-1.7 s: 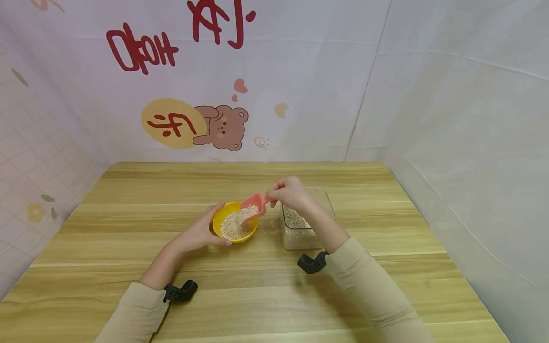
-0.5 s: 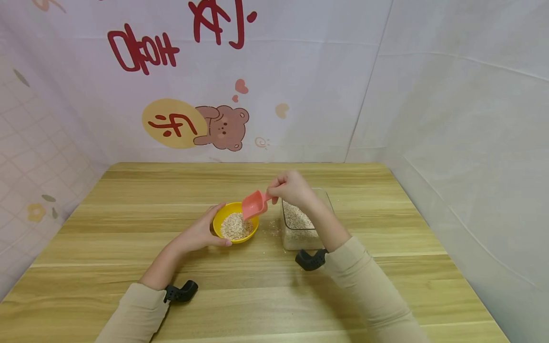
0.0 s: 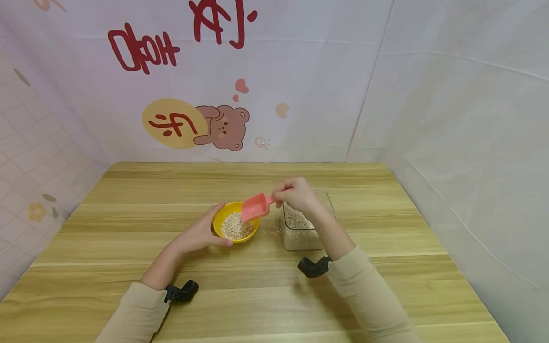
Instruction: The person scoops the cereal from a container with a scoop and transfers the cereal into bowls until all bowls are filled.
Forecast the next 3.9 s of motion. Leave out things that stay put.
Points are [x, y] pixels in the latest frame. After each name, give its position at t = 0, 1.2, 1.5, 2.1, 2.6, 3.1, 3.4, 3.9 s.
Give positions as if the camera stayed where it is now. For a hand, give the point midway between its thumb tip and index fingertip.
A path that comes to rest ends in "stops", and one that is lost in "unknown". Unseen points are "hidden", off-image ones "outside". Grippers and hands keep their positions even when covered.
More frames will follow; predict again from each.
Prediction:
pink plastic scoop: [258, 206] [280, 201] [287, 199] [308, 195] [316, 200] [321, 204] [322, 206] [320, 210]
left hand: [229, 222] [240, 214] [246, 213] [266, 211] [281, 212] [289, 211] stops
right hand: [273, 199] [299, 197] [308, 196] [329, 193] [337, 197] [342, 200] [343, 202] [339, 206]

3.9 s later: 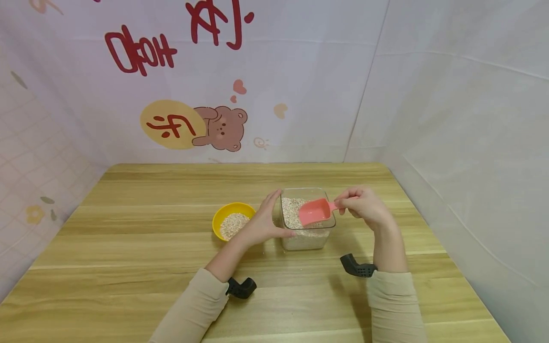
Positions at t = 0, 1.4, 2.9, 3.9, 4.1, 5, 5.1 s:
pink plastic scoop: [318, 211] [304, 214] [312, 203] [305, 199] [302, 199] [282, 202] [281, 202]
right hand: [337, 206] [319, 211] [330, 199] [326, 195] [323, 195] [301, 199] [299, 199]

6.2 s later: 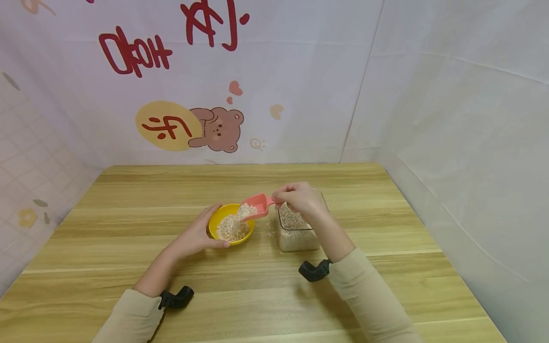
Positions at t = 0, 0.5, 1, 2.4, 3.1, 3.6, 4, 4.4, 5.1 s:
pink plastic scoop: [257, 206] [253, 207] [252, 207] [252, 210] [258, 207] [271, 205] [282, 202] [294, 199] [309, 198]
right hand: [273, 199] [267, 200] [263, 199] [263, 202] [274, 200] [289, 200] [302, 198] [314, 197] [328, 196]

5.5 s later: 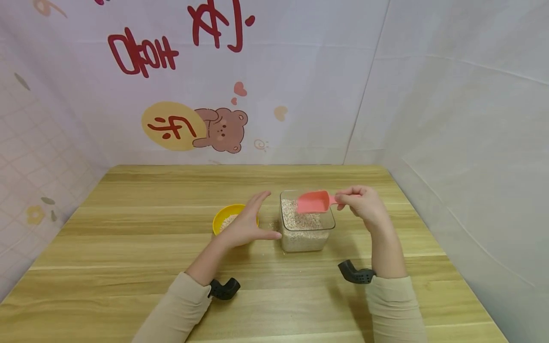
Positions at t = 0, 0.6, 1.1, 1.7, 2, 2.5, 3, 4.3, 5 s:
pink plastic scoop: [317, 201] [317, 207] [311, 209] [303, 208] [300, 208] [299, 208] [301, 202] [309, 200] [302, 198]
left hand: [276, 212] [289, 209] [290, 209] unknown
right hand: [336, 199] [336, 202] [329, 204] [319, 204] [315, 204] [311, 204] [318, 199] [327, 196] [321, 196]

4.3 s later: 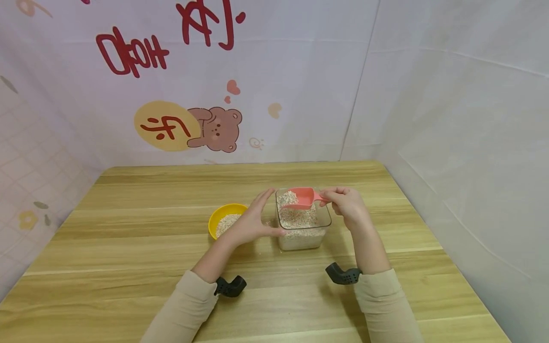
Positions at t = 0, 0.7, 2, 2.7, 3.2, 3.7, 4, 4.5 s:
pink plastic scoop: [304, 198] [296, 197] [268, 201] [255, 204] [250, 204] stops
left hand: [282, 210] [268, 209] [230, 216] [225, 222] unknown
right hand: [321, 194] [316, 194] [287, 198] [270, 198] [262, 198] stops

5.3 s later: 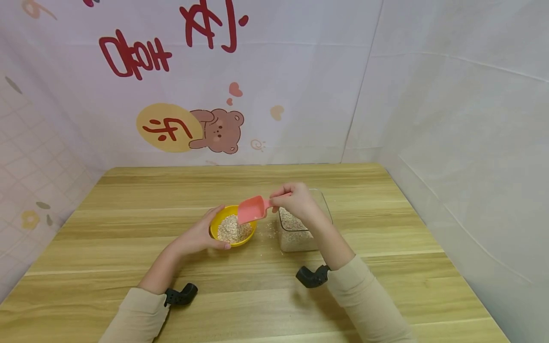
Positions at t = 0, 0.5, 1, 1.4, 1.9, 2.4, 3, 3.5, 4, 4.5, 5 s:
pink plastic scoop: [255, 209] [259, 209] [269, 206] [278, 202] [292, 196] [303, 196] [312, 198] [315, 201] [312, 204] [298, 206] [295, 207]
right hand: [270, 202] [277, 203] [288, 202] [299, 199] [312, 195] [323, 194] [332, 196] [333, 198] [327, 200] [311, 203] [309, 203]

